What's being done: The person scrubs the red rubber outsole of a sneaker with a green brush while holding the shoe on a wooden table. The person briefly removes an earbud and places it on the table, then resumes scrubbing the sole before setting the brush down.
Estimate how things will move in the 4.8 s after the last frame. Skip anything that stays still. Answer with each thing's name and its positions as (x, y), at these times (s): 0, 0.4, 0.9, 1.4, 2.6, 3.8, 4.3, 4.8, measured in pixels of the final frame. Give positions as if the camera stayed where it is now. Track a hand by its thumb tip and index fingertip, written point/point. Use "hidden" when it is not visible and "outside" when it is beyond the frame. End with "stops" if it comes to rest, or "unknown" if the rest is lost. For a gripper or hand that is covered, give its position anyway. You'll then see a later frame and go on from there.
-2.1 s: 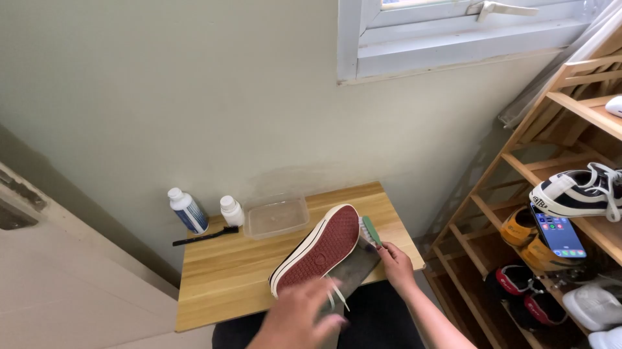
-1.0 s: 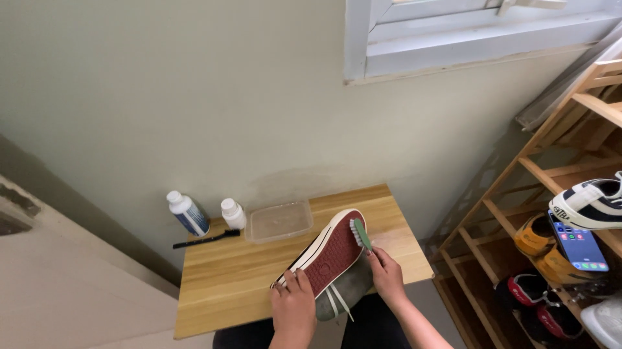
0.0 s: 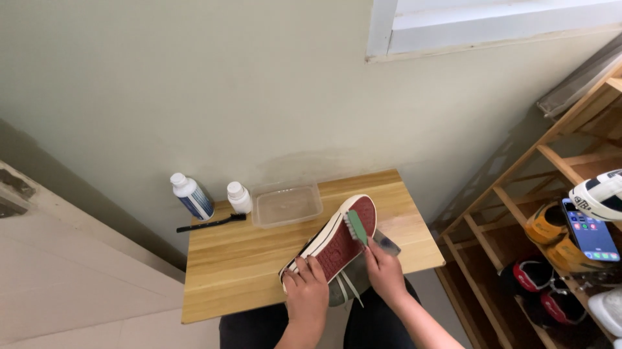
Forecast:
green scrub brush: (356, 228) (376, 219) stops
left hand: (310, 271)/(309, 257) (309, 272)/(309, 257) (327, 294)/(309, 257) (327, 288)/(309, 255) (328, 291)/(311, 256) (393, 325)/(393, 300) unknown
right hand: (368, 250)/(365, 237) (386, 238)/(381, 229) (382, 244)/(382, 234) stops

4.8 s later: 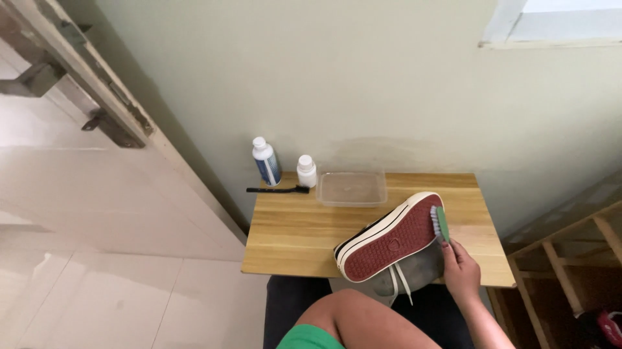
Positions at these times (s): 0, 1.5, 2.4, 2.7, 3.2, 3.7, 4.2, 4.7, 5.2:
green scrub brush: (440, 224) (443, 226) (424, 220) (432, 220) (422, 222) (417, 223) (439, 218) (437, 225) (430, 213)
right hand: (447, 244)/(446, 238) (447, 243)/(447, 237) (433, 245)/(435, 226) (435, 247)/(436, 230) (424, 252)/(426, 232) (422, 252)/(423, 230) (436, 245)/(440, 229) (439, 249)/(445, 229) (433, 244)/(435, 224)

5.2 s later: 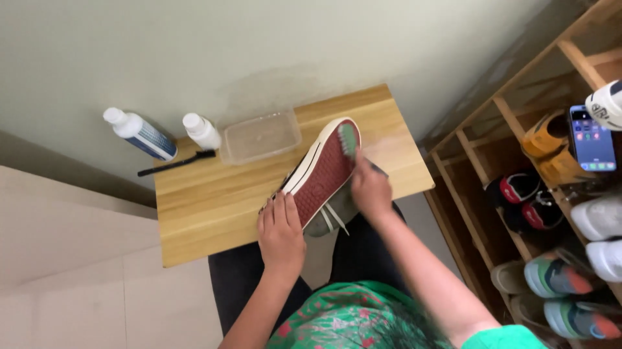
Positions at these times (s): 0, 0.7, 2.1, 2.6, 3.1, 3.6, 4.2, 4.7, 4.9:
green scrub brush: (348, 142) (348, 157) (349, 158) (348, 153) (337, 160) (341, 155) (336, 157) (346, 149) (346, 148)
right hand: (356, 173)/(354, 152) (359, 186)/(355, 162) (359, 191)/(355, 168) (361, 180)/(358, 158) (358, 187)/(351, 161) (361, 181)/(357, 156) (355, 186)/(349, 163) (358, 178)/(353, 156) (362, 173)/(358, 154)

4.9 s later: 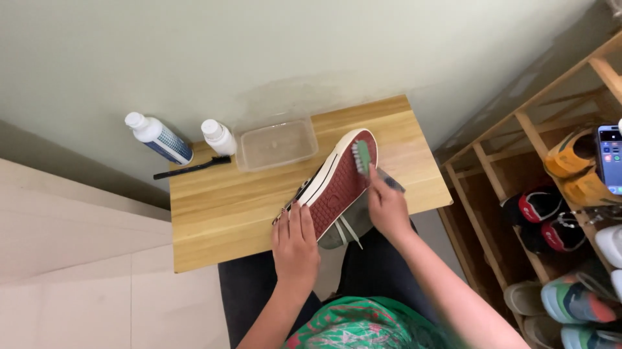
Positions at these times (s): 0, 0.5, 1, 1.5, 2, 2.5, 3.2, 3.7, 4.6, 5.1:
green scrub brush: (363, 158) (354, 158) (366, 156) (363, 159) (360, 162) (364, 157) (379, 158) (376, 158) (355, 167) (367, 161)
left hand: (304, 224)/(304, 204) (305, 227)/(305, 204) (303, 226)/(304, 205) (304, 228)/(304, 205) (305, 228)/(303, 205) (306, 227)/(303, 206) (302, 224)/(303, 207) (301, 221)/(304, 206) (298, 233)/(303, 205) (301, 237)/(305, 206)

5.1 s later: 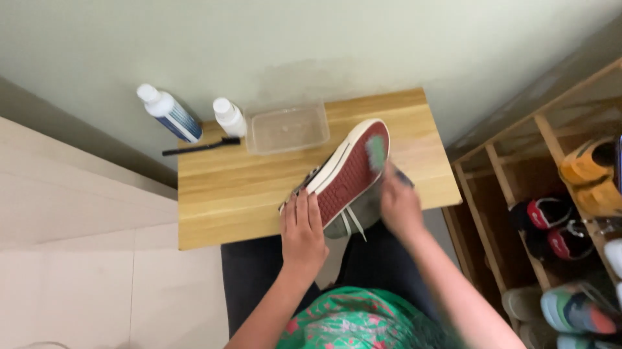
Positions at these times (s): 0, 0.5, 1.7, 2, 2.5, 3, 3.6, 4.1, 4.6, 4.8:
green scrub brush: (376, 153) (376, 152) (387, 145) (377, 143) (379, 141) (377, 147) (375, 139) (378, 140) (375, 139) (370, 142)
right hand: (389, 184)/(387, 162) (385, 180)/(383, 159) (393, 172)/(389, 153) (389, 171)/(385, 152) (388, 169)/(387, 148) (383, 173)/(387, 153) (384, 168)/(383, 146) (385, 171)/(383, 150) (387, 166)/(384, 147) (385, 165)/(383, 148)

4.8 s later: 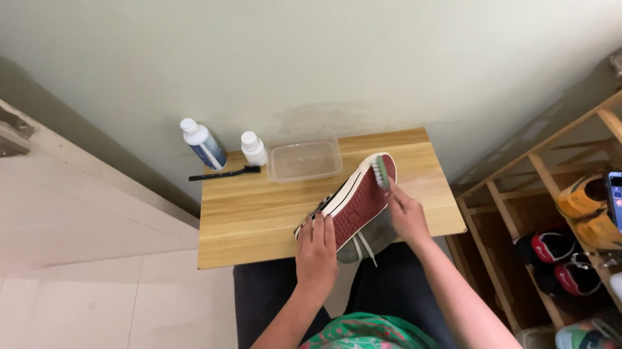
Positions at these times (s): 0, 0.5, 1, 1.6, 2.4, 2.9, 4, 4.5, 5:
green scrub brush: (381, 173) (377, 170) (386, 169) (397, 172) (394, 178) (399, 185) (375, 194) (386, 197) (389, 201)
right hand: (395, 194)/(392, 179) (387, 196)/(385, 177) (398, 191)/(394, 176) (399, 192)/(396, 177) (397, 205)/(395, 188) (403, 207)/(401, 191) (386, 226)/(384, 203) (390, 230)/(389, 207) (389, 239)/(391, 211)

